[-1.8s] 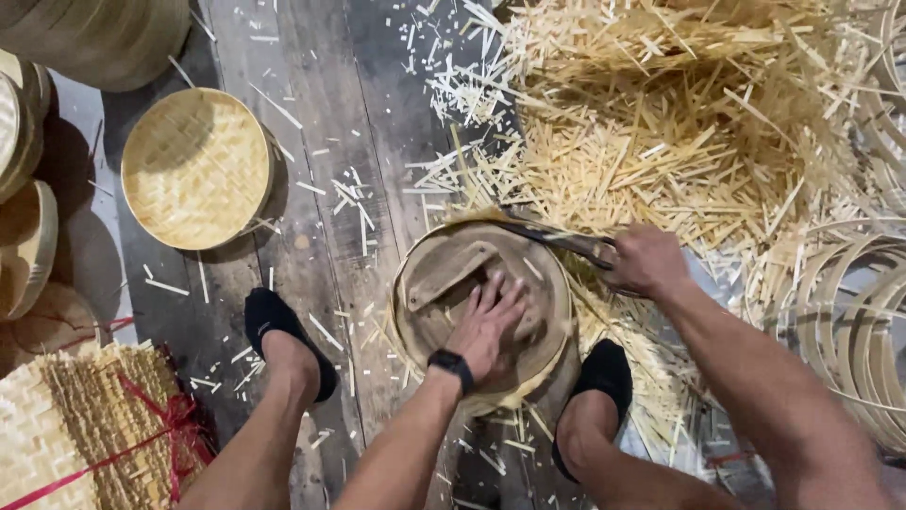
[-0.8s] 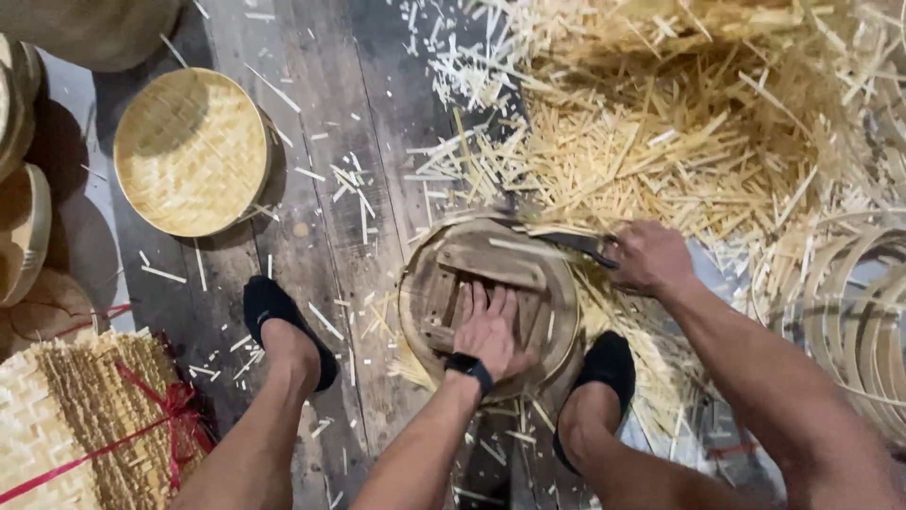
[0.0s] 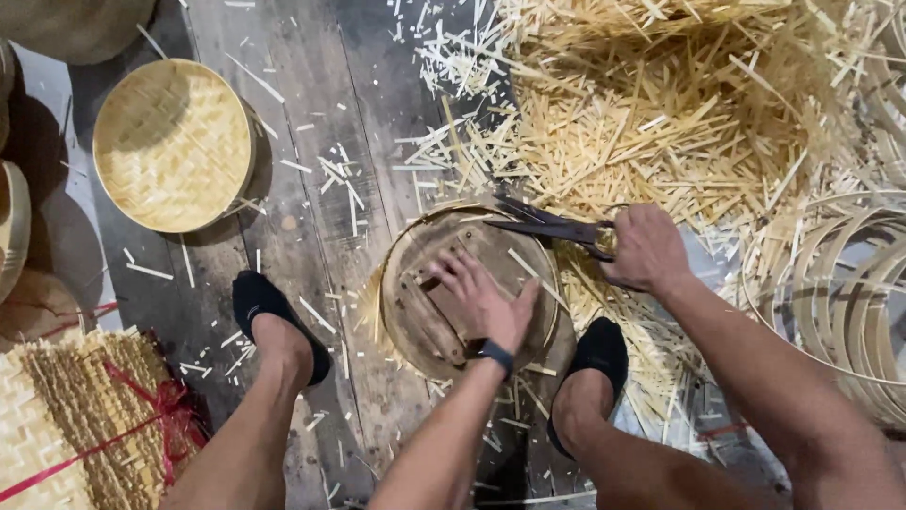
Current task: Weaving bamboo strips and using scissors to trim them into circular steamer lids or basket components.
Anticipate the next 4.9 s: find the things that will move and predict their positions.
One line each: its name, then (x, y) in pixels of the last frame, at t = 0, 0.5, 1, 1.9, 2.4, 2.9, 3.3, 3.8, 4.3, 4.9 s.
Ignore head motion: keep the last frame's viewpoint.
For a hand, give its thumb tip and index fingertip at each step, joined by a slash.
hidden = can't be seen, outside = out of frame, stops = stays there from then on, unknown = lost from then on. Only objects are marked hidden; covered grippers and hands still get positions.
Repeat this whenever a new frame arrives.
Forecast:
black scissors: (569, 231) (573, 234) (571, 237) (572, 241) (583, 240) (580, 238) (561, 239) (567, 242) (555, 235) (637, 232)
round wooden mold: (470, 295) (471, 294) (477, 294) (473, 297) (473, 295) (472, 297) (475, 296) (477, 301) (476, 302) (487, 317)
round woven bamboo tray: (470, 295) (471, 292) (475, 292) (471, 296) (471, 295) (470, 298) (474, 297) (473, 305) (471, 306) (483, 317)
left hand: (540, 279)/(452, 248) (536, 316)/(483, 251) (530, 336)/(500, 259) (516, 349)/(507, 268) (493, 353)/(510, 287) (541, 315)/(488, 269) (539, 329)/(495, 275) (524, 355)/(505, 293) (499, 377)/(508, 308) (512, 216)/(501, 214)
right hand: (594, 256)/(620, 232) (603, 251)/(617, 232) (604, 270)/(620, 242) (604, 272)/(630, 257) (620, 274)/(636, 254) (611, 265)/(621, 247) (589, 261)/(600, 231) (591, 255)/(616, 238) (588, 257)/(603, 231) (583, 295)/(591, 278)

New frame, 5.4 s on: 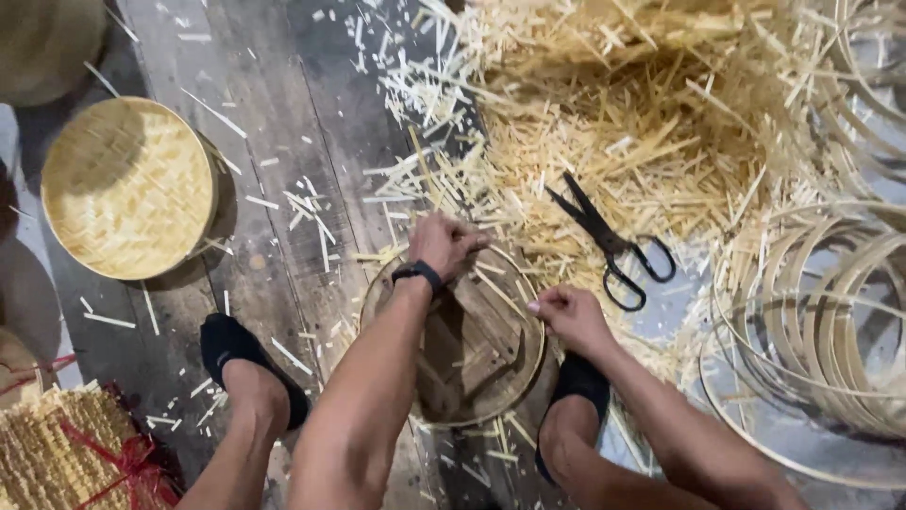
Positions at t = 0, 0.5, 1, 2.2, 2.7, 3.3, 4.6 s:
round wooden mold: (460, 333) (451, 326) (451, 324) (424, 265) (544, 323) (483, 305) (390, 340)
round woven bamboo tray: (454, 334) (448, 328) (443, 329) (393, 258) (381, 284) outside hidden
left hand: (482, 233)/(468, 245) (376, 278)/(374, 283) (382, 362)/(382, 366) (406, 324)/(374, 316) (354, 346)/(360, 336) (250, 295)/(240, 307) outside
right hand: (533, 309)/(539, 308) (560, 304)/(560, 300) (532, 334)/(535, 330) (441, 291)/(446, 244) (612, 320)/(579, 296) (560, 282)/(523, 277) (559, 269)/(569, 258)

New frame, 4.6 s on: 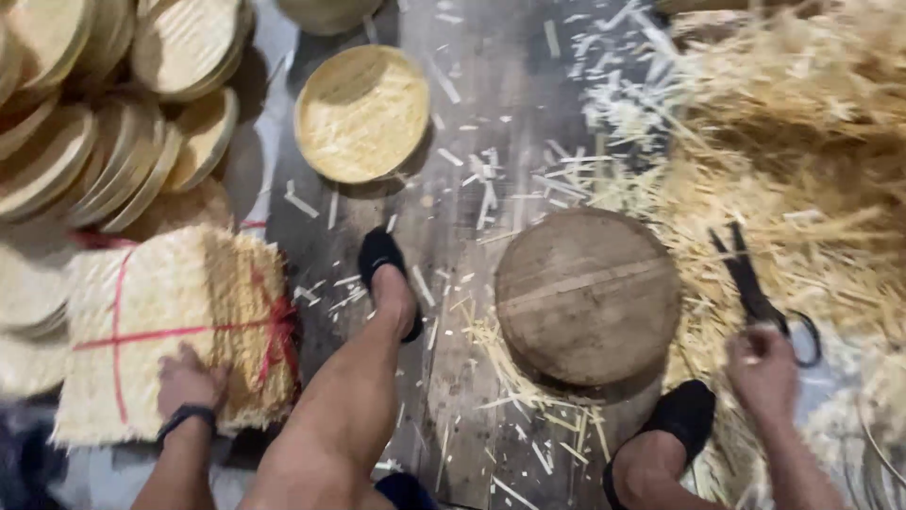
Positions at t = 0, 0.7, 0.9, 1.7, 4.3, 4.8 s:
black scissors: (757, 305) hidden hidden (415, 290) hidden hidden
woven bamboo mat: (139, 337) (139, 337) (139, 337) (139, 337) (177, 327) (209, 274)
red plastic ribbon: (262, 323) (262, 323) (262, 323) (262, 323) (195, 320) (185, 425)
left hand: (262, 334)/(220, 308) (257, 358)/(234, 336) (240, 344)/(224, 330) (203, 356)/(184, 363) (205, 366)/(196, 363) (271, 365)/(270, 344)

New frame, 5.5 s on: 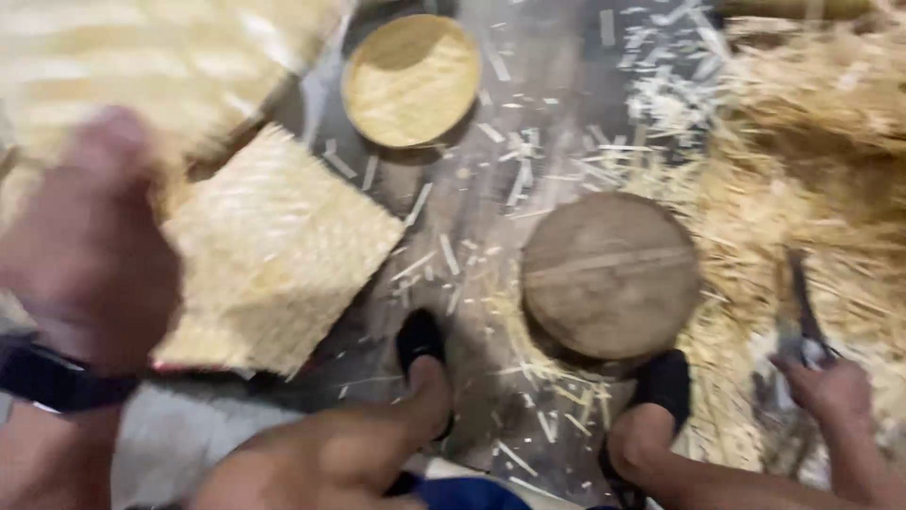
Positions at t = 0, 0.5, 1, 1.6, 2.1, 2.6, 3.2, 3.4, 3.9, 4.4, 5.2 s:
woven bamboo mat: (156, 64) (626, 281) (618, 284) (673, 264) (603, 291) (585, 294) (613, 277) stops
thin bamboo hoop: hidden hidden hidden hidden hidden hidden outside outside (744, 221) (606, 273) (598, 274)
left hand: (133, 177)/(154, 145) (559, 352)/(552, 329) (526, 275)/(512, 276) (621, 324)/(620, 321) (515, 278)/(503, 271) (505, 273)/(491, 272) (474, 217)/(447, 199) (580, 228)/(558, 195) (578, 184)/(593, 173) (520, 257)/(512, 242) (514, 263)/(506, 253)
right hand: (777, 360)/(810, 390) (707, 324)/(712, 321) (677, 315)/(716, 287) (617, 318)/(629, 282) (667, 314)/(704, 288) (699, 325)/(717, 318) outside outside outside (709, 277)/(719, 258) (701, 274)/(712, 269)

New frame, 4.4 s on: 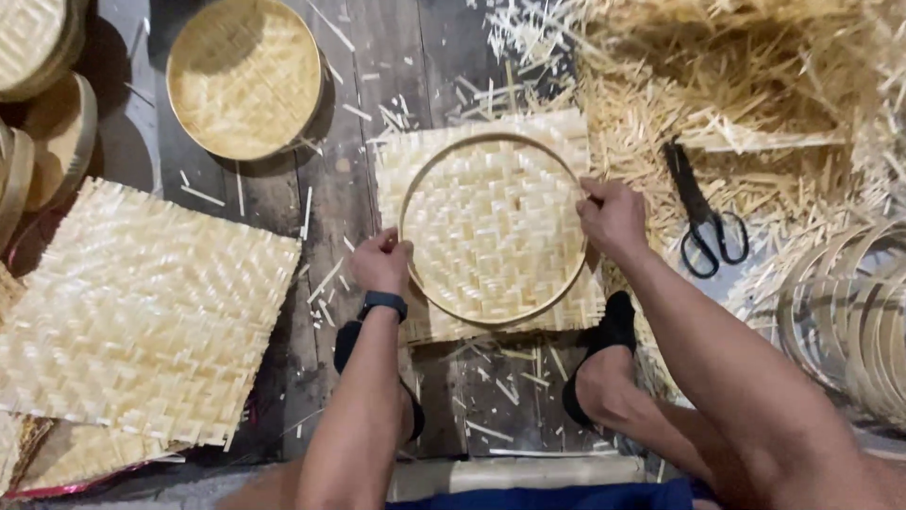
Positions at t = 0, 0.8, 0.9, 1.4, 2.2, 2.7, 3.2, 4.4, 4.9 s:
woven bamboo mat: (490, 227) (490, 227) (490, 227) (490, 227) (483, 210) (489, 233) (487, 248) (499, 198) (488, 230)
thin bamboo hoop: (493, 228) (487, 231) (493, 231) (488, 235) (486, 232) (491, 247) (487, 256) (498, 201) (489, 235)
left hand: (401, 242)/(389, 229) (401, 249)/(391, 241) (404, 251)/(394, 242) (404, 250)/(394, 239) (469, 146)/(469, 145) (471, 141)/(460, 162) (468, 150)/(458, 165) (399, 184)/(392, 187) (387, 222)/(410, 217)
right hand: (580, 204)/(583, 182) (573, 203)/(581, 194) (573, 204)/(582, 197) (574, 211)/(583, 204) (484, 141)/(486, 118) (524, 141)/(537, 145) (533, 154)/(549, 169) (680, 177)/(692, 190) (601, 195)/(568, 209)

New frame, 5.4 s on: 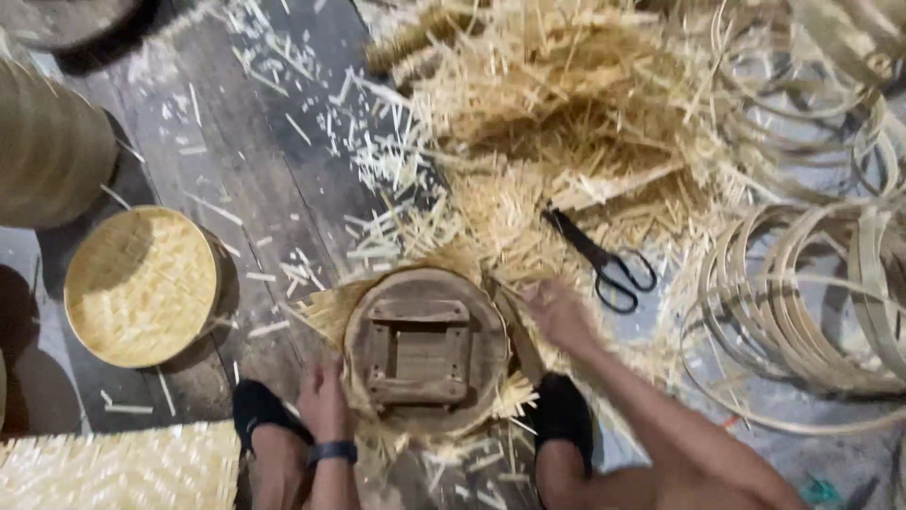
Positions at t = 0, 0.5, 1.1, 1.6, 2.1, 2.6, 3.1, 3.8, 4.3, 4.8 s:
black scissors: (599, 258) (598, 308) (803, 277) (816, 298) (600, 328) (509, 303) (511, 291) (486, 288) (483, 288) (477, 291)
round wooden mold: (423, 347) (417, 364) (422, 371) (416, 362) (421, 363) (422, 371) (418, 374) (420, 365) (421, 360) (418, 358)
woven bamboo mat: (411, 333) (406, 353) (412, 359) (408, 354) (416, 355) (426, 364) (423, 373) (424, 372) (420, 364) (415, 363)
thin bamboo hoop: (425, 350) (418, 366) (423, 372) (418, 363) (423, 363) (424, 372) (419, 375) (422, 368) (422, 363) (419, 361)
left hand: (337, 359)/(329, 358) (460, 387)/(396, 349) (461, 382)/(404, 349) (456, 376)/(400, 342) (434, 314)/(363, 345) (479, 360)/(422, 311) (469, 376)/(430, 314) (458, 407)/(466, 339) (487, 366)/(430, 336) (475, 409)/(438, 353)
right hand: (538, 298)/(535, 285) (614, 355)/(622, 349) (768, 334)/(771, 338) (789, 354)/(810, 370) (603, 367)/(636, 347) (537, 325)/(552, 305) (532, 296)/(547, 284) (516, 308)/(534, 282) (508, 306)/(528, 276) (503, 306)/(514, 280)

